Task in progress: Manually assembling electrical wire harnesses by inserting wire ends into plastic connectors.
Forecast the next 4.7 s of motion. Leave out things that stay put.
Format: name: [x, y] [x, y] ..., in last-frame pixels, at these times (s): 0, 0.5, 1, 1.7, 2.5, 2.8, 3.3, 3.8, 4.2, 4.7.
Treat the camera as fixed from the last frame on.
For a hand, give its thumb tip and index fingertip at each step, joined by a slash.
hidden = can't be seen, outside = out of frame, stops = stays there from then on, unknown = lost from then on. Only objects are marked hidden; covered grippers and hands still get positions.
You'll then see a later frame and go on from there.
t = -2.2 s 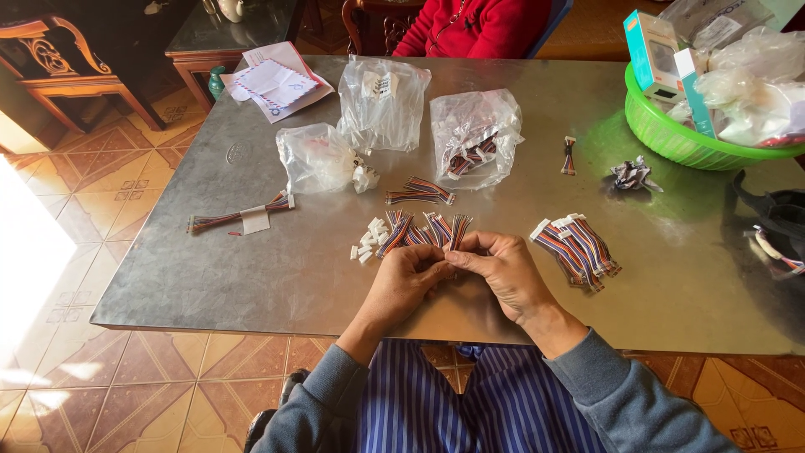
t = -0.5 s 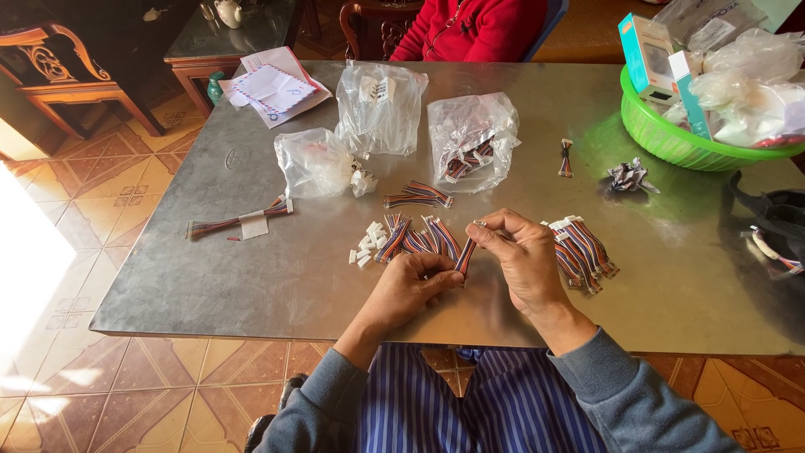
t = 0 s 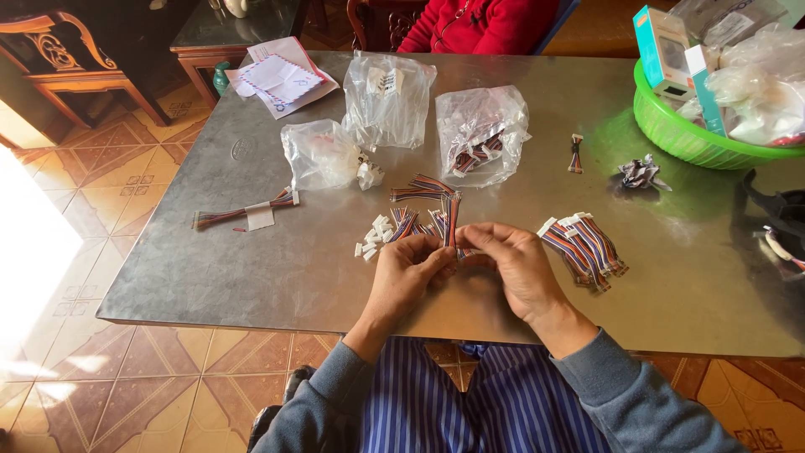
multicolored wire bundle: [450, 228] [451, 226] [463, 242] [455, 231] [459, 236] [466, 243] [458, 235] stops
right hand: [468, 227]/[461, 231] [452, 242]/[453, 242] [473, 226]/[475, 227] [454, 245]/[455, 243] [459, 248]/[459, 249] [470, 234]/[472, 235] [455, 248]/[459, 248] stops

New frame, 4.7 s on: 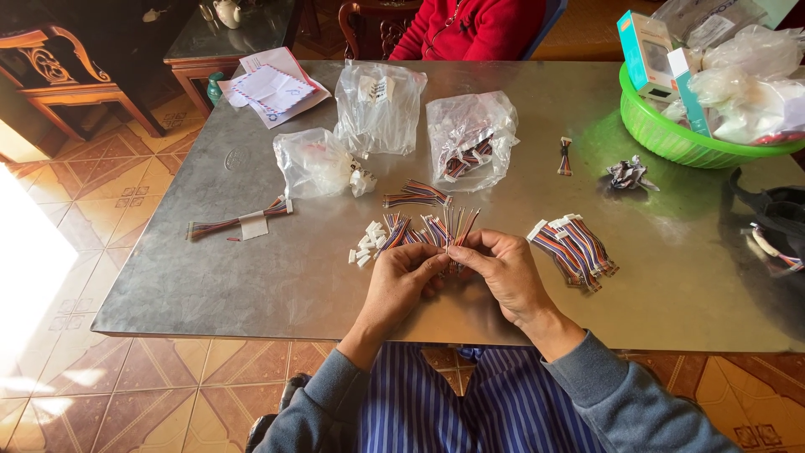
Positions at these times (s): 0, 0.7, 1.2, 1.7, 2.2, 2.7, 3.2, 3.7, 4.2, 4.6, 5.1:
multicolored wire bundle: [454, 239] [450, 242] [447, 245] [450, 241] [459, 249] [475, 242] [477, 237] [485, 232] [475, 236] stops
white plastic connector: hidden hidden hidden hidden hidden [356, 261] [354, 257] [440, 242] [432, 236] [433, 235] [442, 237]
left hand: [449, 259]/[450, 259] [441, 257]/[442, 254] [439, 255]/[440, 252] [442, 258]/[441, 256] [452, 272]/[452, 267] [370, 268]/[363, 256] [367, 260]/[361, 256] [445, 245]/[438, 234] [438, 238]/[439, 227] [435, 237]/[439, 226] [439, 242]/[442, 222]
right hand: [448, 251]/[451, 249] [445, 250]/[450, 253] [447, 249]/[453, 252] [446, 247]/[452, 250] [445, 243]/[449, 242] [456, 238]/[458, 242] [457, 241]/[459, 241] [465, 239]/[468, 239] [459, 247]/[460, 245] stops

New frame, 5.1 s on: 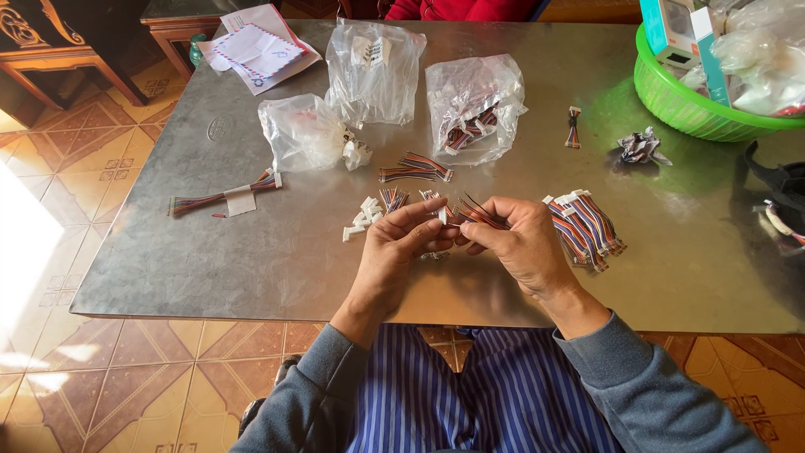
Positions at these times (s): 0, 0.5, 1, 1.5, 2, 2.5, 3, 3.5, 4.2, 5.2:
left hand: [440, 222]/[443, 199] [442, 223]/[445, 200] [444, 225]/[448, 201] [444, 227]/[446, 204] [442, 228]/[447, 208] [443, 231]/[447, 214] [442, 222]/[444, 217] [442, 220]/[443, 219] [447, 233]/[449, 207] [448, 234]/[451, 209]

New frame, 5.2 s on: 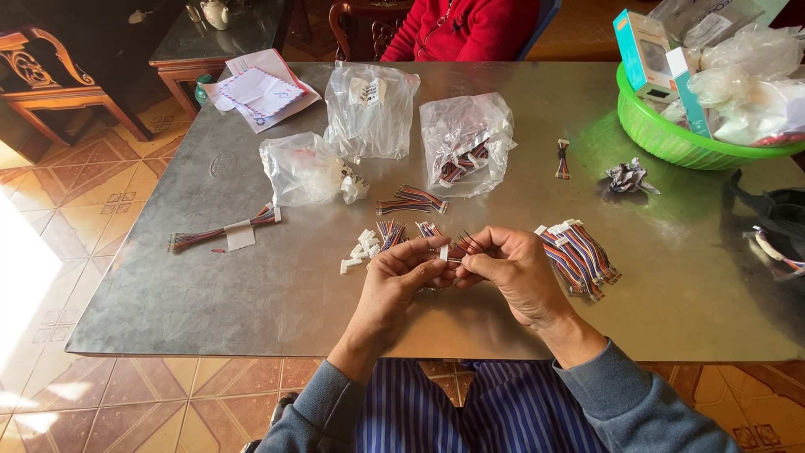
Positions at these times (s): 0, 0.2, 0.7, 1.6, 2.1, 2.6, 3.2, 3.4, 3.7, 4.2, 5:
right hand: [463, 262]/[463, 261] [462, 262]/[463, 262] [461, 257]/[460, 260] [456, 258]/[457, 258] [460, 260]/[458, 263] [456, 255]/[459, 261] [457, 255]/[451, 258] [456, 256]/[454, 262] [456, 254]/[449, 259] [453, 255]/[450, 258] [445, 261]/[444, 263]

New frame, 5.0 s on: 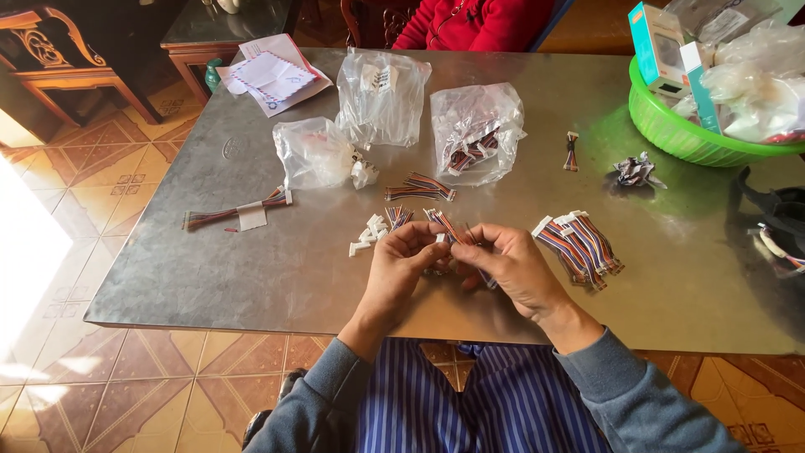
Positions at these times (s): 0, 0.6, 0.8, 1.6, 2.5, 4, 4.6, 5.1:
right hand: [453, 246]/[452, 249] [454, 251]/[453, 249] [457, 248]/[456, 248] [459, 247]/[458, 244] [468, 250]/[470, 252] [463, 244]/[465, 246] stops

